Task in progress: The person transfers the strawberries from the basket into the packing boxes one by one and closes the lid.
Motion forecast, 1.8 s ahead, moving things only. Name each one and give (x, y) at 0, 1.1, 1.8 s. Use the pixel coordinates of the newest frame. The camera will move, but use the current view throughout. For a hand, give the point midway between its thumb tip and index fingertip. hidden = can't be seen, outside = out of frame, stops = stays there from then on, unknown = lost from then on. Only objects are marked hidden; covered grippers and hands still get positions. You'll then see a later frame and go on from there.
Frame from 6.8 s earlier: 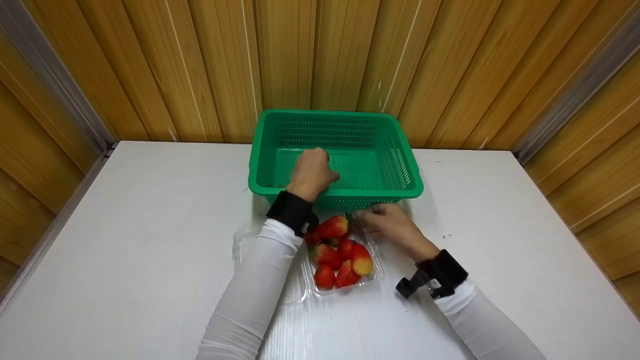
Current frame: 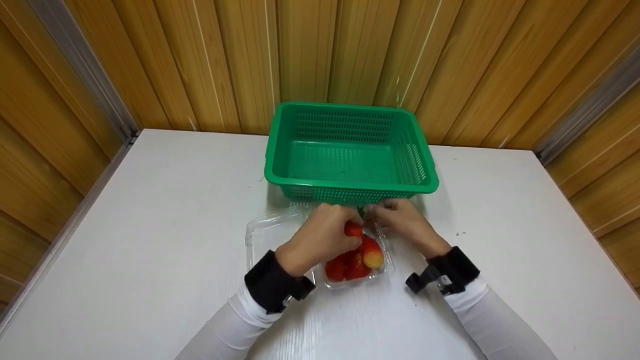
small red strawberry: (352, 229) (353, 249) (353, 247)
left hand: (367, 237) (362, 262) (366, 259)

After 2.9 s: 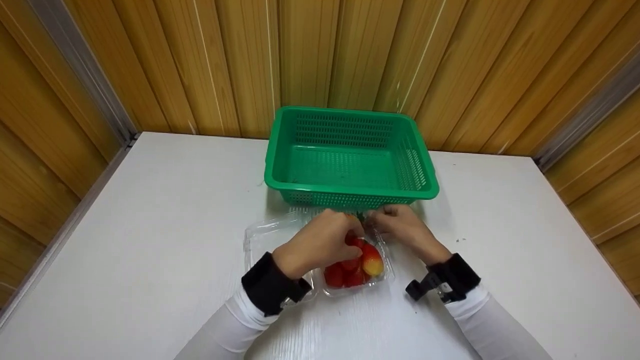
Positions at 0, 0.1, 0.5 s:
left hand: (367, 251) (367, 247) (370, 222)

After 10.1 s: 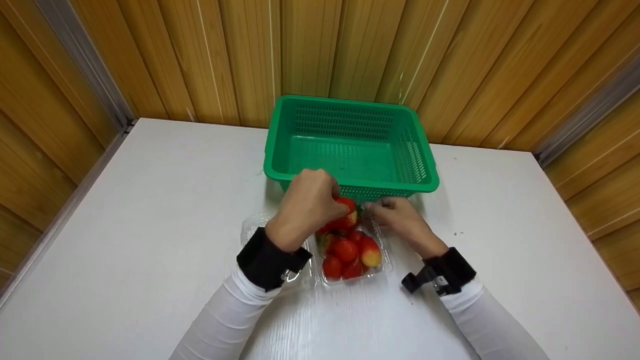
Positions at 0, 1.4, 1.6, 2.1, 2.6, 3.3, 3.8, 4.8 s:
large red strawberry with green leaves: (343, 207) (349, 264) (350, 264) (351, 266) (351, 266) (348, 269) (340, 268) (340, 268)
left hand: (340, 209) (348, 264) (347, 267) (352, 269) (350, 268) (346, 261) (303, 216) (250, 223)

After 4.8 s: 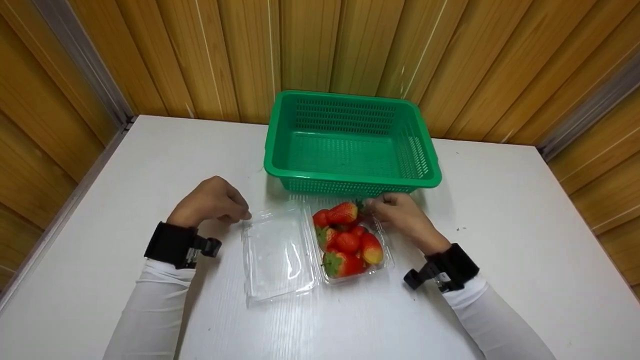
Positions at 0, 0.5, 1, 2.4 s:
clear plastic clamshell box: (315, 248) (315, 248) (313, 246) (326, 234)
left hand: (251, 220) (251, 222) (250, 208) (280, 170)

